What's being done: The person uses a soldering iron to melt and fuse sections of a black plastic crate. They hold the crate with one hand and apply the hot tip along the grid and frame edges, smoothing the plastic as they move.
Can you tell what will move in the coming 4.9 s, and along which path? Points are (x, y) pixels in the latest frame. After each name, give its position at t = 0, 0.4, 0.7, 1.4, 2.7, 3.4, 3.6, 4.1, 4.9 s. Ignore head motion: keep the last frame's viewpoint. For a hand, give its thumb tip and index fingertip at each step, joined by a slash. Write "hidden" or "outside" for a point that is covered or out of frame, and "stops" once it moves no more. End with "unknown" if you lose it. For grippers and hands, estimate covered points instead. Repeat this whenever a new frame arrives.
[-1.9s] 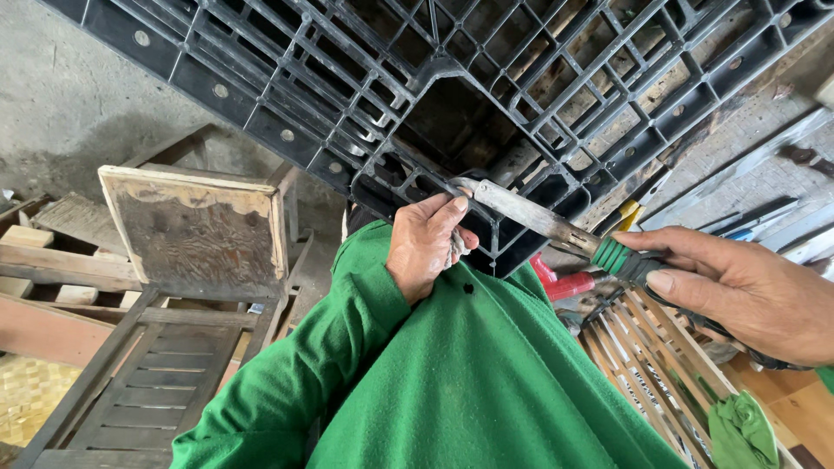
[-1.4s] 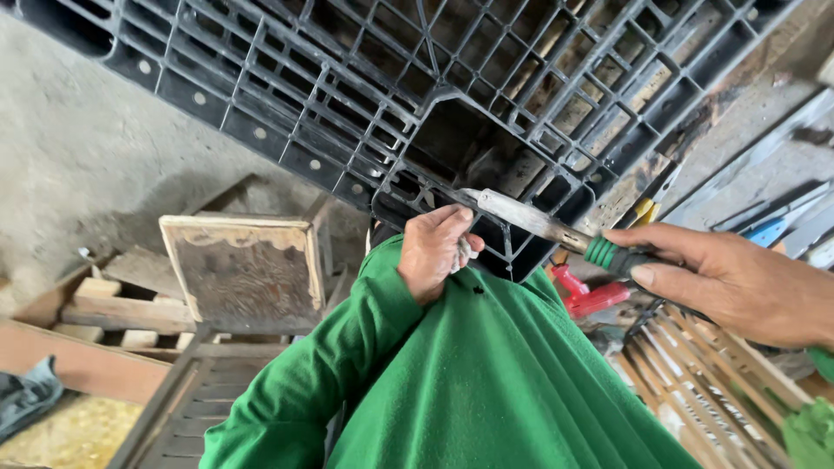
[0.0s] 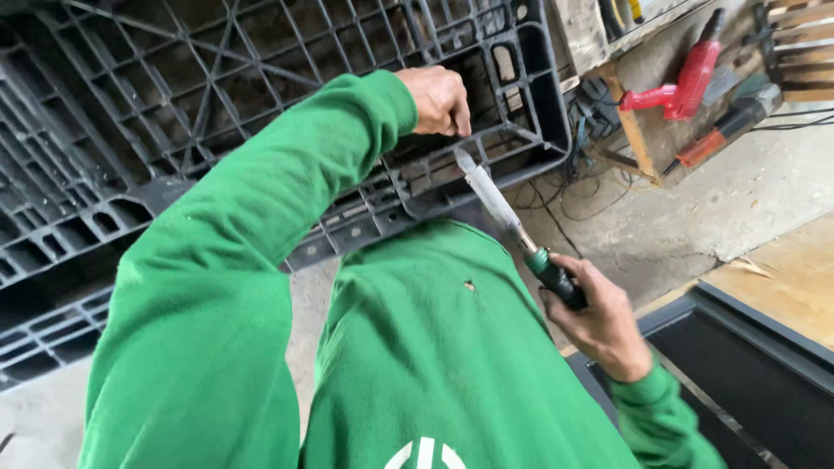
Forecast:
soldering iron with green and black handle: (525, 242) (511, 259) (506, 262) (501, 259) (512, 255) (510, 254) (529, 262) (604, 245) (555, 248)
left hand: (448, 132)/(466, 133) (420, 133)/(457, 138) (428, 137)/(460, 138) (436, 143)/(459, 139) (445, 146)/(457, 138) (448, 151)/(456, 137) (452, 157)/(458, 144) (452, 158)/(454, 146) (438, 131)/(445, 124)
right hand: (544, 296)/(554, 254) (521, 309)/(536, 275) (511, 310)/(530, 278) (506, 306)/(523, 273) (521, 308)/(532, 270) (520, 309)/(532, 271) (543, 312)/(555, 277) (597, 314)/(608, 273) (552, 310)/(548, 273)

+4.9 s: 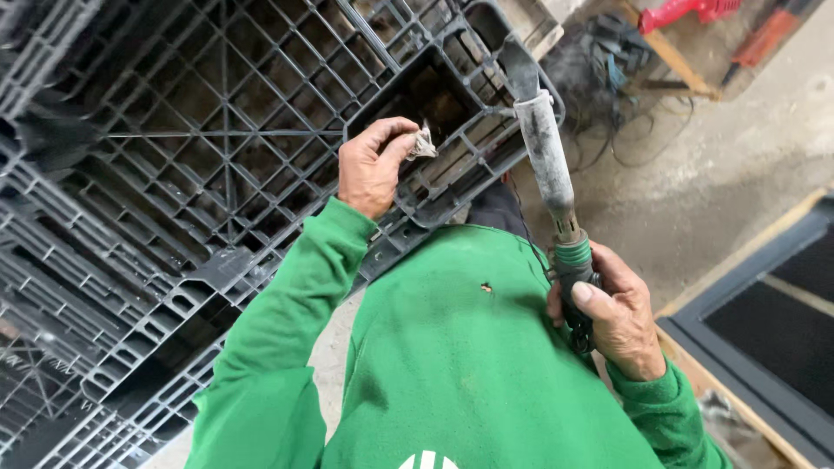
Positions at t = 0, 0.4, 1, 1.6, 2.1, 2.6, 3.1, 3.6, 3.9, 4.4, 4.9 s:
soldering iron with green and black handle: (564, 221) (518, 266) (513, 264) (497, 268) (492, 262) (491, 256) (500, 252) (489, 262) (502, 259) (532, 235) (523, 215)
small crumpled whitish rag: (421, 143) (393, 129) (363, 146) (335, 161) (355, 162) (371, 151) (369, 146) (370, 146) (367, 143) stops
left hand: (413, 141)/(419, 131) (377, 135)/(383, 126) (436, 162)/(432, 155) (337, 127)/(327, 135) (384, 150)/(379, 135) (397, 144)/(391, 118) (391, 137)/(381, 114) (390, 137)/(382, 117) (390, 133)/(382, 114) (378, 131)/(367, 112) (381, 129)/(368, 108)
right hand: (577, 289)/(568, 248) (533, 326)/(538, 284) (528, 322)/(534, 282) (521, 319)/(520, 280) (508, 312)/(515, 270) (507, 310)/(515, 265) (522, 303)/(525, 260) (508, 308)/(513, 269) (508, 322)/(524, 274) (544, 299)/(556, 239) (571, 284)/(543, 218)

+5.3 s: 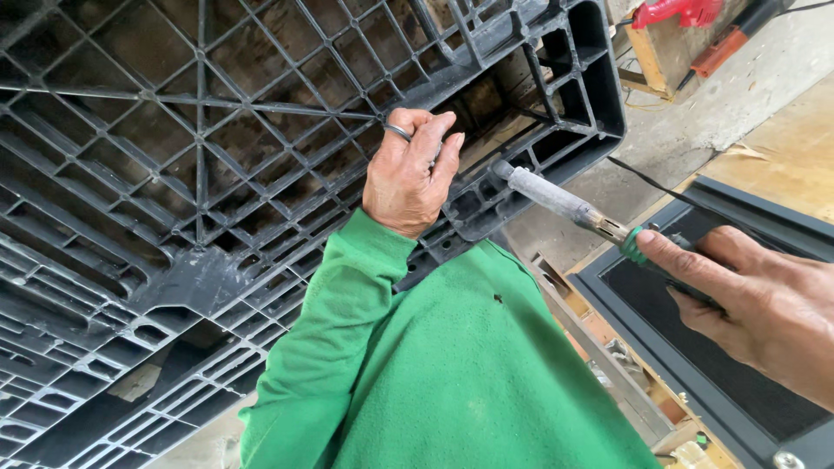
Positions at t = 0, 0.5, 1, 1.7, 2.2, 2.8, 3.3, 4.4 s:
right hand: (678, 301)/(633, 231) (693, 291)/(655, 228) (685, 301)/(644, 227) (696, 299)/(646, 230) (680, 312)/(641, 239) (690, 306)/(648, 226) (704, 302)/(663, 224) (662, 309)/(630, 238)

